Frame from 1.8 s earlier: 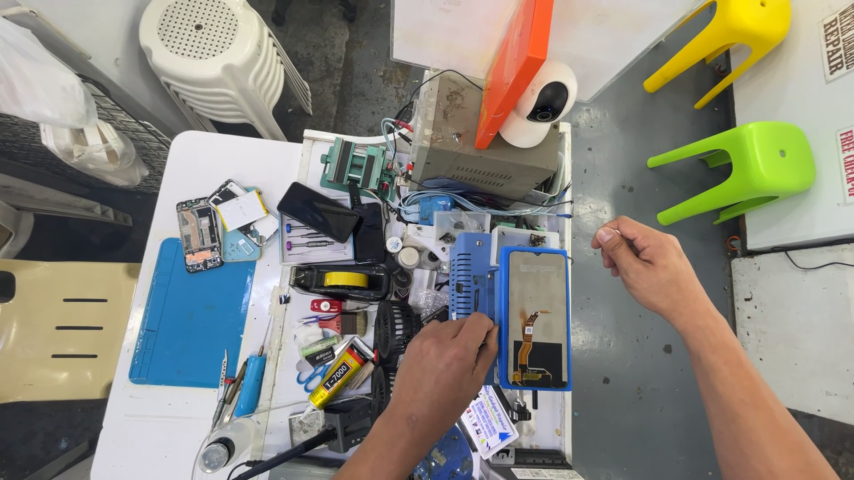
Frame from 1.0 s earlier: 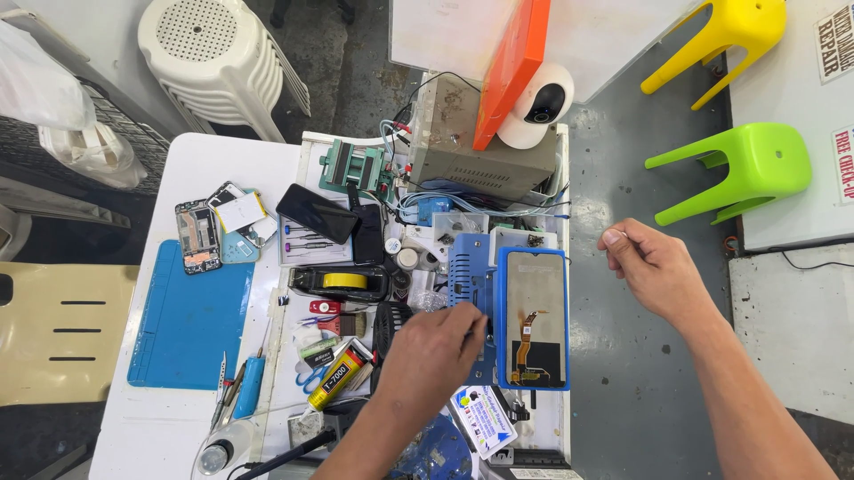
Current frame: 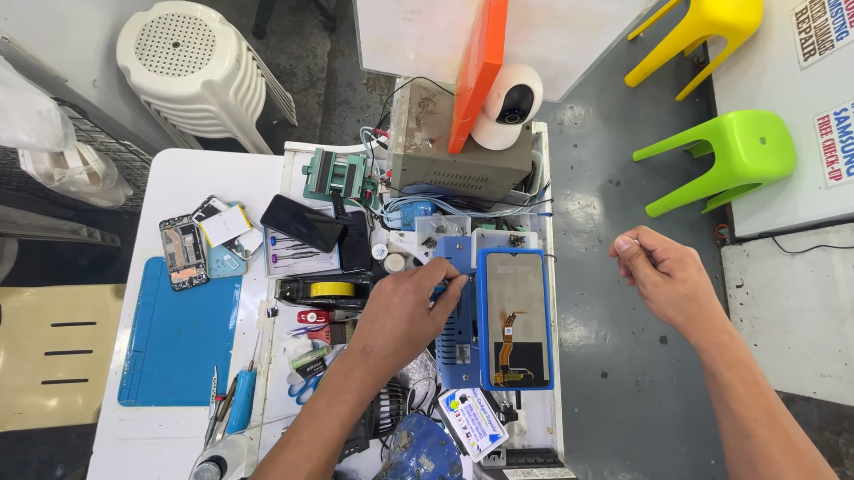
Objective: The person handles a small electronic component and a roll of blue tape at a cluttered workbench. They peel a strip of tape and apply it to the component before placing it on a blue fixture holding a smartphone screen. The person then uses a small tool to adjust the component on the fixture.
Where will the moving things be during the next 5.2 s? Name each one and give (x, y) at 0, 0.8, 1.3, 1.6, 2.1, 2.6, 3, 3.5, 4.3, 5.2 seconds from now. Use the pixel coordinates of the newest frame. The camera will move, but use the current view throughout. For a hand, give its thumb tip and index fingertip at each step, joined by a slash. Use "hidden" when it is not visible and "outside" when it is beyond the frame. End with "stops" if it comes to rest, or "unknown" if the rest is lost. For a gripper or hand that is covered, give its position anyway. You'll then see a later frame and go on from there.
small blue spool: (439, 289) (445, 263) (448, 260) (446, 258) (447, 259) (444, 262) (446, 260) (450, 264) (435, 273) (438, 281)
small thin metal tool: (630, 244) (656, 249) (654, 261) (651, 271) (667, 260) (665, 251) (659, 257) (657, 274) hidden (719, 286)
left hand: (462, 285)/(453, 287) (472, 257)/(459, 262) (476, 255)/(464, 262) (474, 255)/(466, 263) (468, 259)/(469, 265) (474, 257)/(464, 267) (475, 257)/(463, 267) (479, 263)/(472, 268) (473, 273)/(457, 276) (458, 287)/(460, 275)
right hand: (623, 241)/(616, 266) (648, 245)/(636, 269) (646, 258)/(635, 281) (643, 267)/(631, 291) (662, 253)/(646, 281) (657, 248)/(647, 273) (652, 257)/(640, 282) (650, 266)/(631, 288) (574, 295)/(560, 302) (704, 278)/(681, 273)

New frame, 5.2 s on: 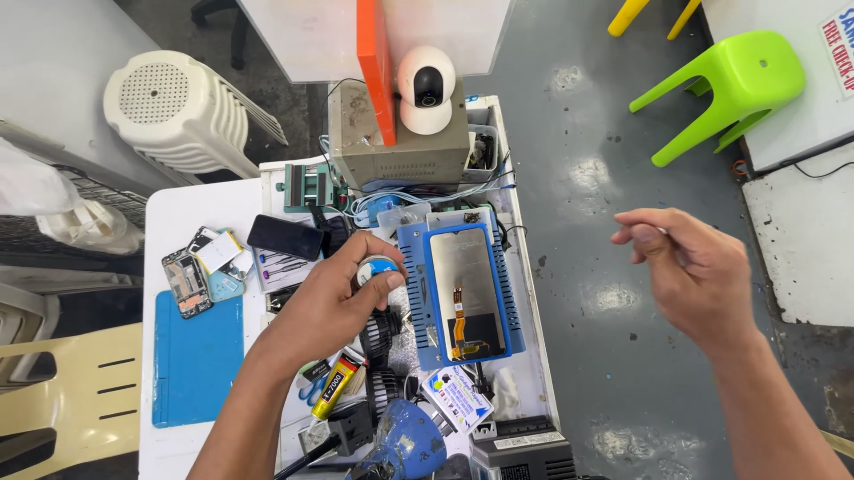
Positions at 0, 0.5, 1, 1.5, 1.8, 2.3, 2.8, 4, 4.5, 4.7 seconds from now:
small blue spool: (378, 273) (379, 328) (387, 366) (396, 404) (401, 428) (451, 459) (422, 434) (380, 286) (395, 288) hidden
small thin metal tool: (657, 231) (723, 281) (644, 436) (698, 388) (714, 379) (665, 385) (588, 327) (478, 178) (465, 194) (468, 193)
left hand: (396, 276)/(402, 264) (393, 331)/(396, 319) (394, 392)/(386, 387) (390, 429)/(413, 386) (419, 442)/(426, 389) (448, 468)/(475, 437) (462, 429)/(446, 432) (411, 271)/(403, 264) (417, 273)/(412, 261) (422, 272)/(424, 272)
right hand: (640, 225)/(620, 224) (692, 275)/(666, 283) (630, 446)/(604, 454) (677, 397)/(652, 413) (692, 393)/(664, 408) (647, 395)/(625, 408) (568, 337)/(552, 353) (462, 181)/(464, 194) (452, 197)/(452, 210) (457, 198)/(454, 208)

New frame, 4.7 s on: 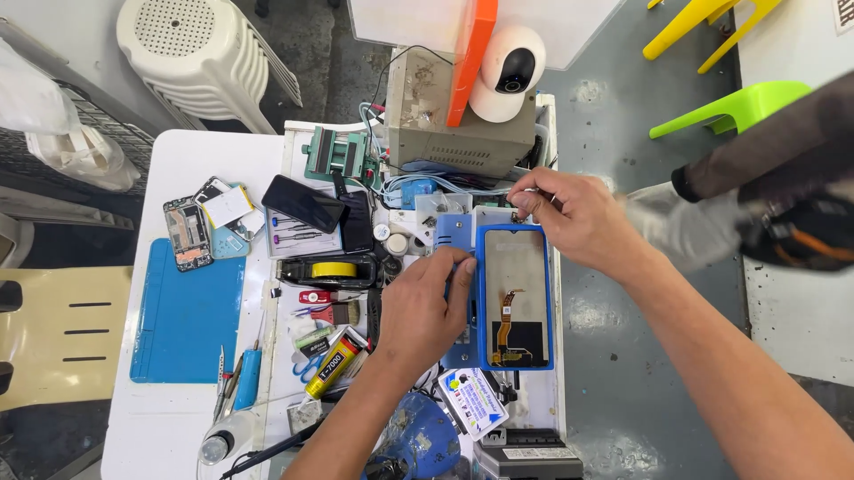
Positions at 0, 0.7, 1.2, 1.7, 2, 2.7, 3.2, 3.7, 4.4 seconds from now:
small thin metal tool: (532, 191) (530, 189) (529, 194) (537, 198) (542, 201) (550, 205) (565, 217) (578, 224) (572, 225)
left hand: (471, 266)/(469, 266) (465, 261)/(468, 265) (467, 265)/(468, 269) (469, 269)/(468, 278) (468, 265)/(466, 276) (482, 267)/(464, 284) (486, 256)/(465, 276) (484, 245)/(465, 264) (492, 260)/(467, 276)
right hand: (520, 194)/(513, 204) (515, 187)/(512, 204) (517, 192)/(512, 207) (526, 199)/(522, 211) (530, 202)/(524, 214) (539, 205)/(533, 218) (550, 214)/(543, 225) (567, 223)/(559, 236) (559, 224)/(553, 238)

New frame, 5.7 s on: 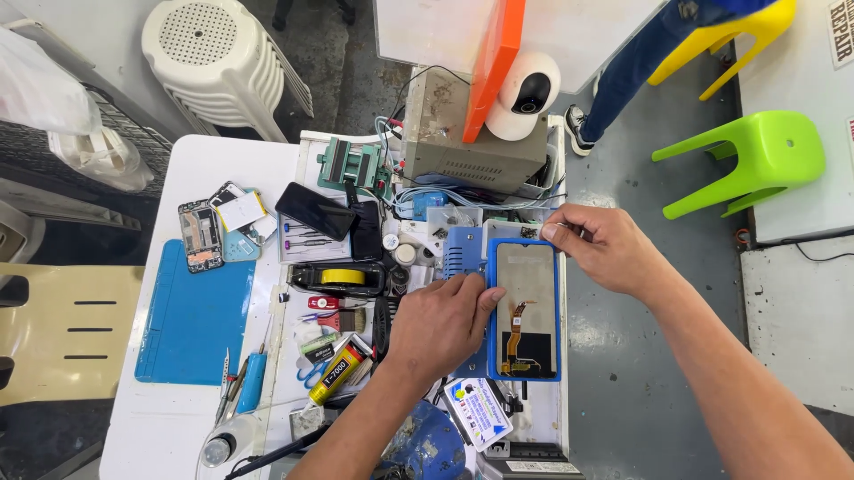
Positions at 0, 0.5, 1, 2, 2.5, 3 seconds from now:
small thin metal tool: (563, 225) (564, 227) (578, 234) (580, 230) (527, 207) (618, 373)
left hand: (499, 290)/(480, 302) (495, 284)/(478, 299) (498, 277)/(479, 293) (498, 272)/(475, 290) (416, 294)/(426, 320) (204, 468)/outside
right hand: (548, 225)/(545, 243) (555, 229)/(548, 244) (564, 234)/(560, 249) (569, 232)/(565, 245) (512, 201)/(500, 199) (583, 360)/(584, 349)

